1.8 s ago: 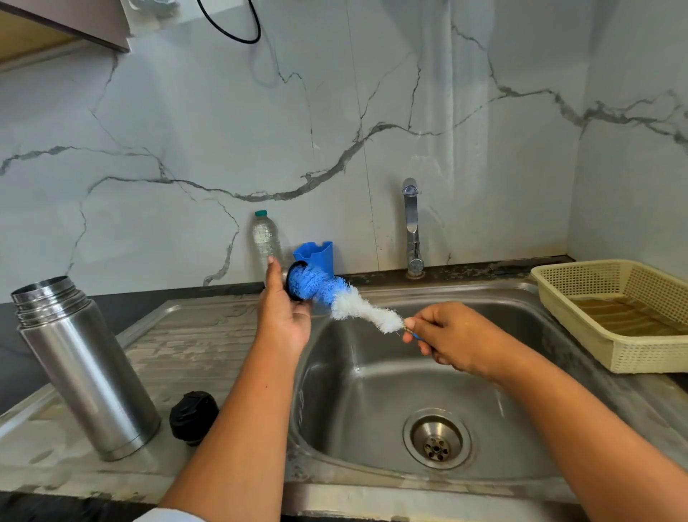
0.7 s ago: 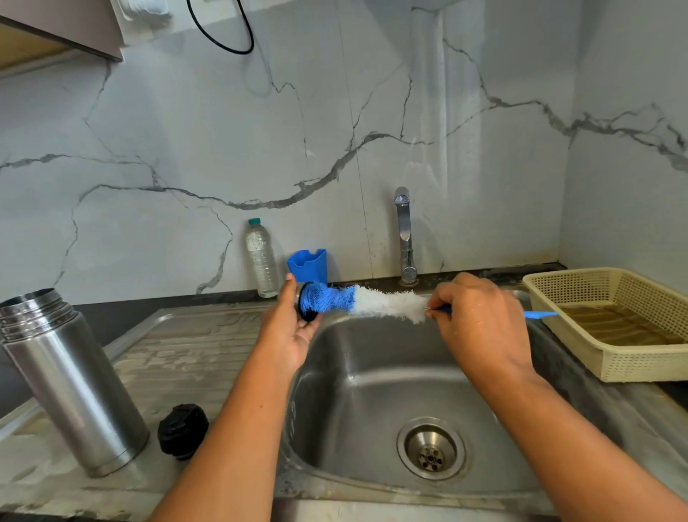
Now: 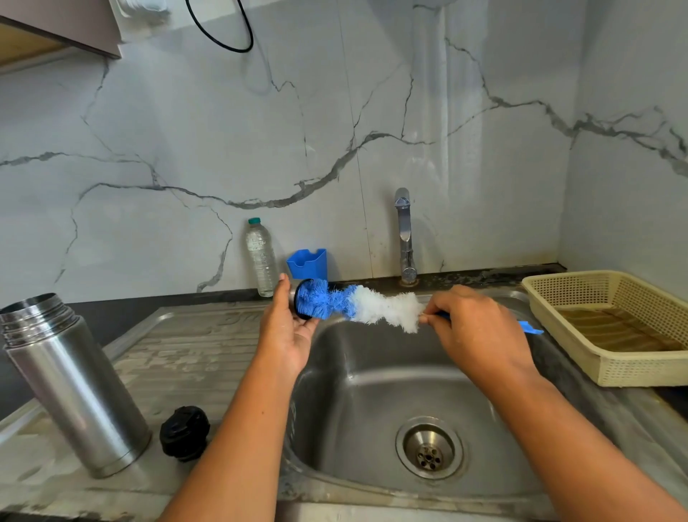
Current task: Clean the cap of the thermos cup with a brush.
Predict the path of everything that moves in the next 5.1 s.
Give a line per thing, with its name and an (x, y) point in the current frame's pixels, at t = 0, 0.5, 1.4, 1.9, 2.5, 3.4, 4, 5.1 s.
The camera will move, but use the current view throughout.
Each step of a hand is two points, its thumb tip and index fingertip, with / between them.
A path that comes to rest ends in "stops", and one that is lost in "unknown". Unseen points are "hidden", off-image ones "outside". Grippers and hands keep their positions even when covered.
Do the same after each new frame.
small steel thermos cap: (300, 299) (291, 297) (284, 297) (290, 290) (302, 276) (330, 284) (284, 287) (289, 287)
blue and white bottle brush: (378, 307) (370, 310) (384, 296) (366, 299) (369, 291) (381, 290) (368, 299) (375, 295)
left hand: (297, 278)/(306, 285) (283, 275)/(293, 282) (266, 279)/(278, 284) (287, 282)/(279, 280) (307, 282)/(288, 269) (337, 300)/(317, 275) (289, 287)/(278, 292) (283, 281)/(286, 288)
right hand: (420, 312)/(424, 314) (412, 312)/(421, 331) (424, 313)/(424, 335) (404, 321)/(395, 328) (414, 321)/(402, 327) (420, 322)/(415, 341) (405, 326)/(391, 340) (409, 323)/(399, 338)

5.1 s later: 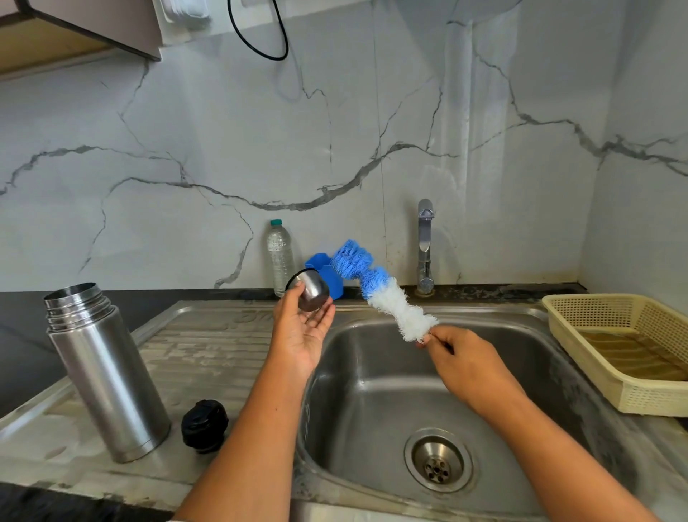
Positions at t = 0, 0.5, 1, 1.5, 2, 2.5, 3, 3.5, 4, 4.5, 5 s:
small steel thermos cap: (310, 291) (315, 287) (337, 287) (338, 282) (335, 275) (308, 290) (314, 299) (313, 304) (330, 306) (334, 304) (346, 304)
blue and white bottle brush: (396, 305) (382, 311) (390, 302) (396, 302) (386, 322) (394, 317) (388, 297) (343, 239) (332, 240) stops
left hand: (305, 284)/(306, 291) (305, 283)/(326, 293) (327, 284)/(345, 291) (338, 290)/(344, 284) (332, 282)/(338, 276) (313, 295)/(313, 285) (312, 289)/(307, 300) (308, 296)/(310, 304) (324, 297)/(322, 302) (330, 296)/(328, 300) (341, 292)/(343, 297)
right hand: (429, 335)/(418, 349) (415, 344)/(414, 368) (422, 338)/(416, 359) (433, 335)/(426, 353) (418, 362)/(403, 374) (421, 356)/(402, 369) (418, 335)/(406, 321) (384, 231)/(375, 227) (342, 216)/(344, 216) (349, 219)/(346, 218) (383, 258)/(376, 252)

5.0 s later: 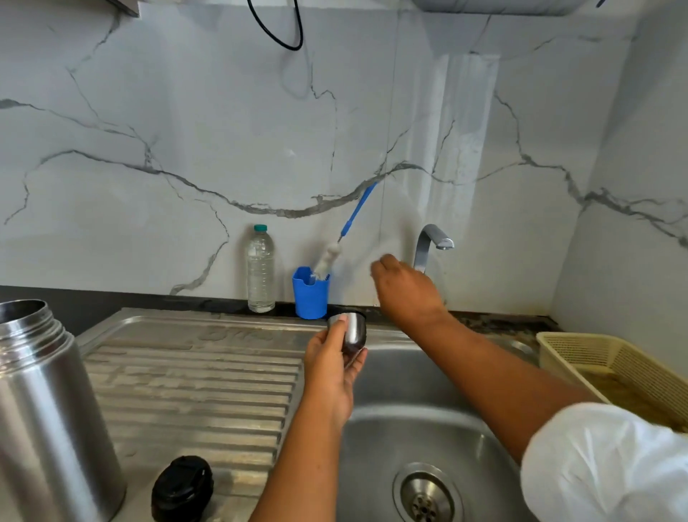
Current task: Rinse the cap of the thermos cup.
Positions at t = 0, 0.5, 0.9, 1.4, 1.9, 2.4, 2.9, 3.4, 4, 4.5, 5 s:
small steel thermos cap: (349, 332) (406, 348) (420, 345) (433, 358) (432, 357) (425, 353) (426, 354) (432, 358) (442, 378) (417, 414) (255, 495)
left hand: (346, 319)/(343, 323) (421, 337)/(395, 336) (441, 338)/(413, 320) (453, 350)/(437, 340) (448, 335)/(434, 338) (408, 334)/(417, 342) (405, 324)/(408, 315) (413, 320)/(423, 302) (410, 387)/(411, 352) (347, 425)/(355, 385) (209, 445)/(221, 405)
right hand: (389, 283)/(380, 276) (431, 312)/(433, 295) (421, 329)/(412, 296) (435, 332)/(424, 358) (430, 330)/(423, 364) (433, 328)/(416, 357) (421, 369)/(423, 331) (432, 368)/(431, 332) (436, 390)/(445, 364) (406, 429)/(421, 395) (233, 521)/(257, 449)

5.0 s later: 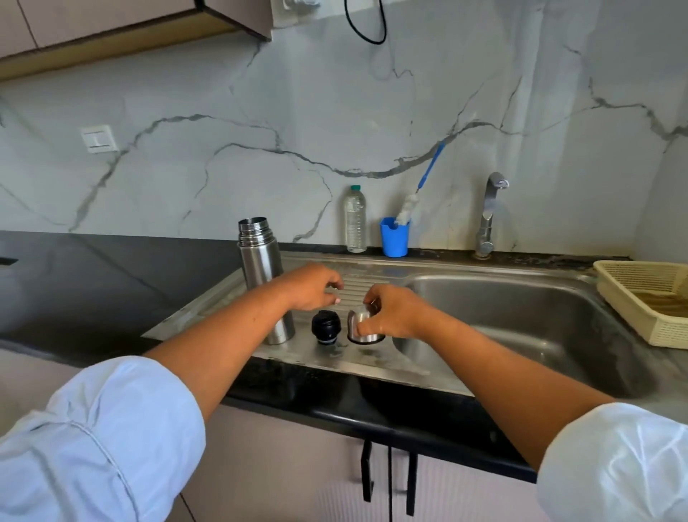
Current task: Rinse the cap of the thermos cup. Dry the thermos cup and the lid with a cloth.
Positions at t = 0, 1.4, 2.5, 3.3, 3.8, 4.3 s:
small steel thermos cap: (364, 326) (353, 335) stops
stainless steel thermos body: (264, 278) (265, 281) (506, 274) (503, 290) stops
olive-brown striped cloth: (664, 303) (664, 303) (664, 303) (640, 302) (644, 302) outside
left hand: (338, 300)/(342, 285) (283, 268)/(242, 253) (538, 280)/(514, 274) (517, 276)/(501, 283) (514, 275)/(500, 282) (514, 269)/(501, 279)
right hand: (355, 328)/(364, 306) (295, 276)/(308, 252) (502, 306)/(524, 287) (640, 312)/(640, 309) (647, 308)/(658, 308) outside

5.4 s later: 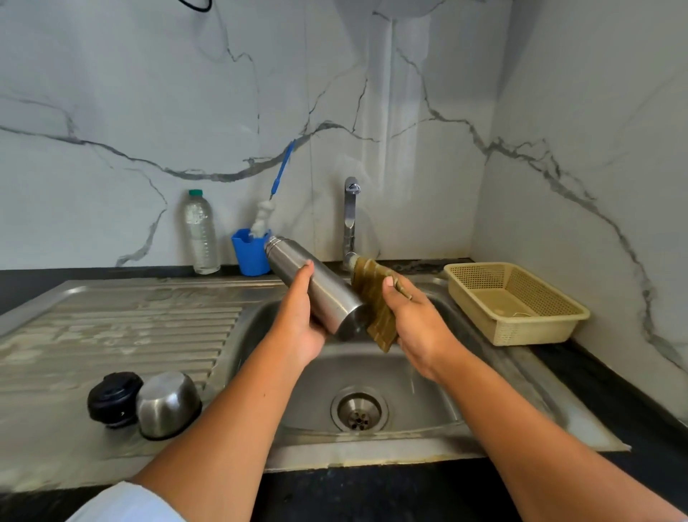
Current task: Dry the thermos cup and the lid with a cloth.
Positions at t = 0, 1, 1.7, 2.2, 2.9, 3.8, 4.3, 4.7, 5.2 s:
stainless steel thermos body: (318, 287) (317, 276) (328, 268) (325, 266) (302, 272) (310, 266) (333, 273) (333, 274) (314, 273)
olive-brown striped cloth: (376, 299) (372, 316) (390, 312) (384, 301) (380, 303) (386, 288) (408, 316) (396, 318) (395, 297)
left hand: (320, 264)/(318, 282) (329, 263)/(328, 270) (365, 289)/(338, 266) (367, 286)/(341, 267) (330, 265)/(305, 259) (339, 262)/(323, 254) (362, 289)/(346, 266) (368, 297)/(347, 272) (347, 279)/(326, 262)
right hand: (384, 281)/(362, 271) (363, 287)/(350, 291) (399, 300)/(371, 303) (373, 294)/(386, 276) (379, 286)/(360, 285) (384, 275)/(392, 253) (414, 276)/(381, 300) (394, 292)/(384, 308) (391, 273)/(389, 257)

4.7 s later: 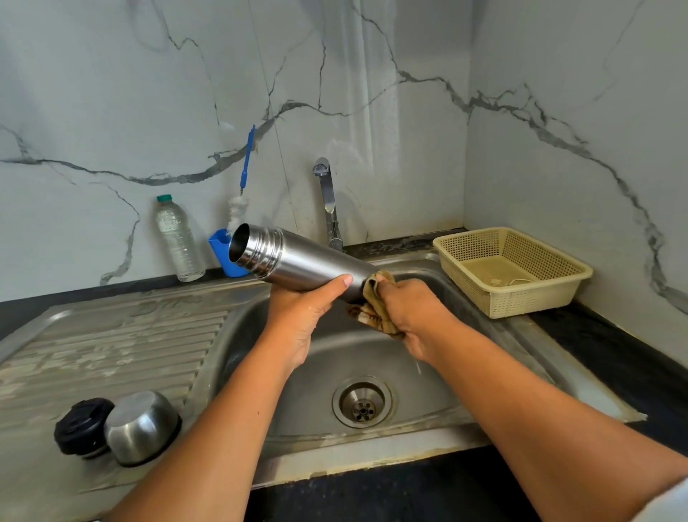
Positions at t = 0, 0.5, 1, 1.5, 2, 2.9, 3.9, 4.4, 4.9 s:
stainless steel thermos body: (306, 265) (286, 266) (307, 271) (289, 274) (289, 269) (312, 275) (293, 263) (315, 255) (309, 279)
olive-brown striped cloth: (375, 303) (365, 282) (392, 303) (379, 274) (342, 299) (377, 307) (352, 279) (362, 310) (358, 322)
left hand: (347, 284)/(323, 260) (319, 268)/(300, 253) (343, 287)/(326, 265) (321, 274)/(297, 260) (326, 273)/(316, 265) (335, 278)/(323, 261) (328, 263)/(309, 250) (345, 283)/(332, 258) (318, 245)/(326, 243)
right hand: (377, 275)/(370, 293) (367, 254)/(366, 238) (391, 259)/(368, 305) (384, 246)/(381, 231) (339, 293)/(340, 251) (359, 273)/(349, 303) (346, 282)/(383, 244) (344, 328)/(342, 299) (341, 347)/(330, 320)

